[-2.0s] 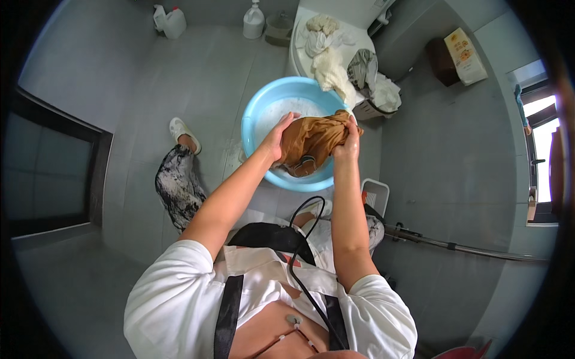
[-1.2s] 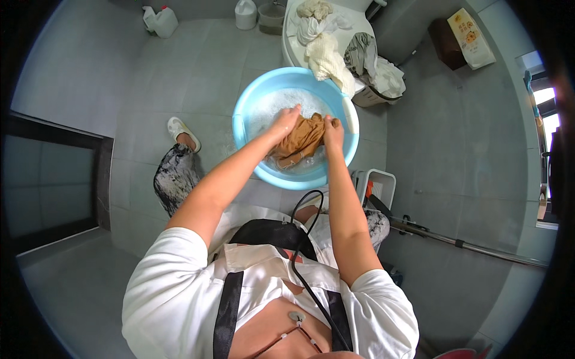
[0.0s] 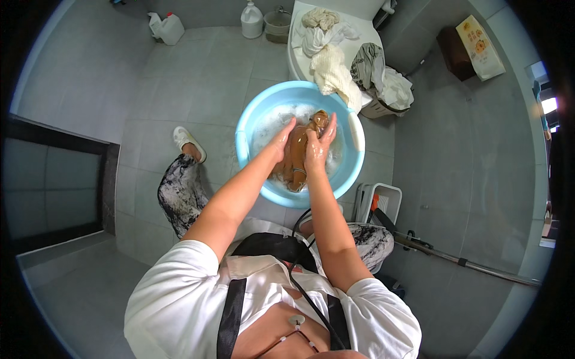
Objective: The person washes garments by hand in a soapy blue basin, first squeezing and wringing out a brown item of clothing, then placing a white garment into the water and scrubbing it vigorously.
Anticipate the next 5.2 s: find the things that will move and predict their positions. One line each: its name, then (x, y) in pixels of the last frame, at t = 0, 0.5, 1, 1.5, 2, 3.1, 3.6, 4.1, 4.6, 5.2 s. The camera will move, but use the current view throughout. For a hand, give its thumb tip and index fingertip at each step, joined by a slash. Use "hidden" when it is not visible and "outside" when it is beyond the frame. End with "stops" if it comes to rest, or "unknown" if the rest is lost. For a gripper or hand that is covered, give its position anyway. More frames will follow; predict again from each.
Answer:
brown garment: (299, 153) (304, 162) (301, 150) (307, 144) (293, 151) (337, 93) (312, 113) (328, 83) (331, 109) (306, 141)
left hand: (295, 118)/(304, 126) (308, 124)/(309, 136) (284, 137)/(287, 118) (285, 137)/(286, 126) (309, 125)/(307, 116) (311, 149)/(288, 95) (289, 144)/(270, 120) (312, 150)/(279, 103) (293, 120)/(290, 102) (283, 157)/(288, 127)
right hand: (312, 129)/(331, 116) (320, 127)/(325, 130) (329, 133)/(326, 126) (358, 137)/(358, 126) (303, 141)/(318, 115) unknown

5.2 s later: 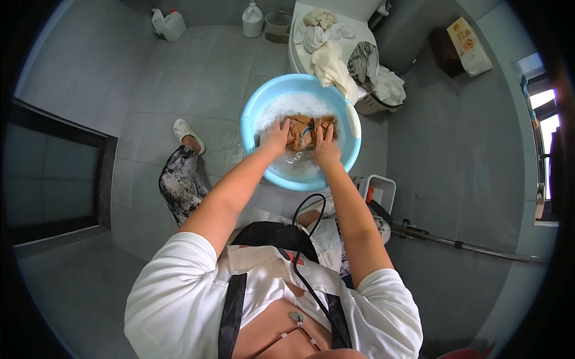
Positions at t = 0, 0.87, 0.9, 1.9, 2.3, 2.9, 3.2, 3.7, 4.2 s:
brown garment: (305, 132) (298, 126) (299, 123) (308, 115) (296, 124) (309, 115) (313, 115) (313, 125) (319, 122)
left hand: (282, 148)/(287, 119) (293, 116)/(300, 104) (294, 112)/(300, 100) (269, 113)/(276, 108) (291, 110)/(305, 110) (290, 107)/(310, 106) (292, 106)/(301, 104) (299, 109)/(311, 110) (312, 107)/(307, 101)
right hand: (312, 152)/(323, 124) (324, 124)/(330, 106) (324, 125)/(331, 104) (333, 121)/(346, 109) (300, 134)/(303, 121) (325, 105)/(322, 101) (329, 114)/(326, 108) (314, 153)/(331, 107) (346, 127)/(333, 120)

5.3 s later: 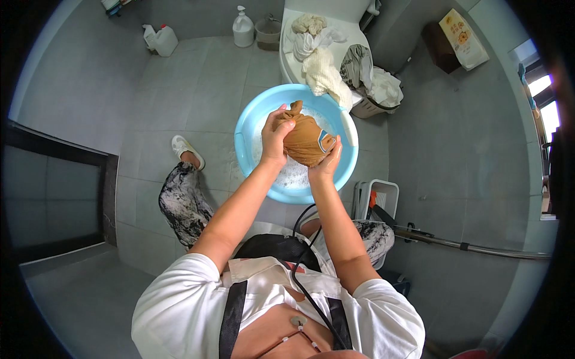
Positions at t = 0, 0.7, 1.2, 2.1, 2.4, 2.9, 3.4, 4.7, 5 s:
brown garment: (306, 138) (307, 137) (302, 126) (317, 135) (312, 133) (316, 132) (313, 132) (312, 123) (286, 129)
left hand: (292, 121)/(288, 109) (303, 120)/(304, 110) (276, 102)/(292, 101) (300, 153)/(294, 109) (299, 149)/(290, 118) (294, 136)/(290, 114) (288, 109)/(290, 96) (307, 152)/(298, 109) (282, 136)/(288, 129)
right hand: (340, 137)/(329, 132) (326, 134)/(309, 125) (333, 153)/(333, 126) (353, 124)/(337, 120) (340, 128)/(338, 116) (347, 133)/(344, 112) (338, 147)/(342, 116) (324, 129)/(319, 117) (330, 142)/(340, 115)

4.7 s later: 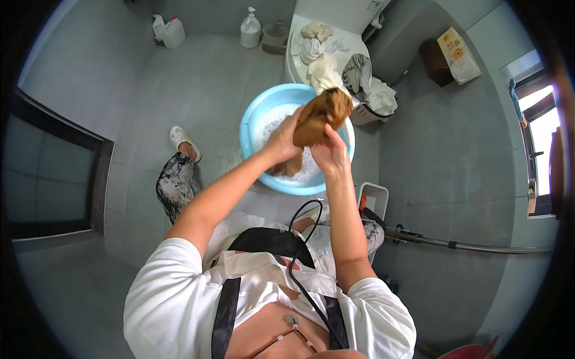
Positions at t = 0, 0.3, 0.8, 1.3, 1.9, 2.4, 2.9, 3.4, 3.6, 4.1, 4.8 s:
brown garment: (314, 121) (290, 125) (299, 139) (307, 129) (308, 137) (292, 133) (289, 144) (302, 131) (305, 124) stops
left hand: (308, 148)/(303, 108) (286, 130)/(291, 126) (299, 144)/(311, 136) (296, 135)/(301, 117) (295, 145)/(309, 114) (295, 140)/(301, 117) (302, 146)/(310, 130) (304, 147)/(297, 114) (295, 135)/(294, 109) (291, 114)/(301, 103) (301, 107)/(306, 93)
right hand: (326, 127)/(321, 116) (329, 140)/(342, 115) (336, 120)/(324, 108) (323, 144)/(329, 131) (317, 137)/(316, 131) (331, 140)/(314, 127) (331, 125)/(317, 109) (340, 121)/(341, 112) (332, 132)/(338, 120) (314, 149)/(314, 148) (314, 145)/(300, 141)

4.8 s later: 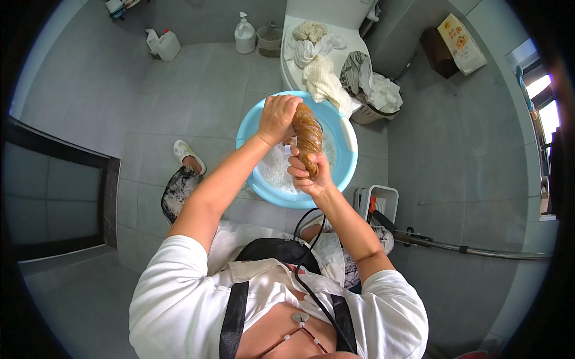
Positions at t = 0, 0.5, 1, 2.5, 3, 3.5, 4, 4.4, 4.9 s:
brown garment: (306, 133) (310, 137) (307, 126) (302, 150) (301, 143) (293, 137) (300, 140) (300, 142) (303, 150)
left hand: (298, 116)/(301, 101) (296, 128)/(297, 112) (300, 129)/(299, 110) (282, 109)/(289, 112) (279, 122)/(297, 131) (267, 118)/(284, 114) (283, 111)/(288, 102) (276, 95)/(291, 102) (287, 107)/(294, 103)
right hand: (311, 156)/(298, 153) (323, 151)/(309, 156) (319, 145)/(323, 108) (309, 170)/(305, 159) (324, 159)/(322, 138) (318, 159)/(319, 136) (305, 164)/(309, 149) (299, 168)/(297, 164) (303, 170)/(297, 169)

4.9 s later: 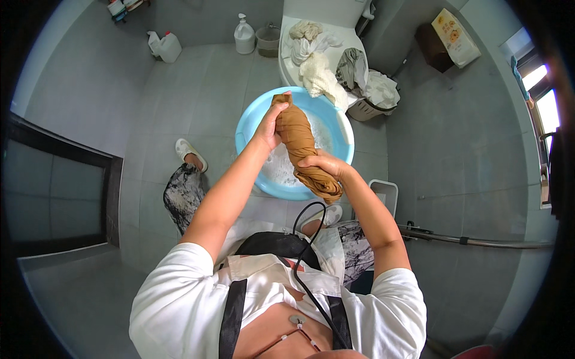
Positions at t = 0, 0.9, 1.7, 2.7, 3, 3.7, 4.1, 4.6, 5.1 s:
brown garment: (300, 144) (306, 147) (330, 132) (317, 119) (321, 124) (382, 51) (349, 66) (367, 32) (365, 61)
left hand: (284, 102)/(291, 98) (266, 110)/(273, 112) (304, 121)/(312, 118) (320, 176)/(320, 172) (314, 168)/(315, 166) (292, 133)/(296, 131) (292, 139)/(297, 137) (288, 143)/(293, 142) (290, 147)/(295, 145)
right hand: (301, 162)/(295, 162) (296, 166)/(322, 124) (346, 109)/(335, 114) (314, 115)/(313, 117) (319, 112)/(318, 109) (430, 51)/(418, 40) (353, 83)/(366, 77) (384, 34)/(385, 29) (387, 48)/(386, 55)

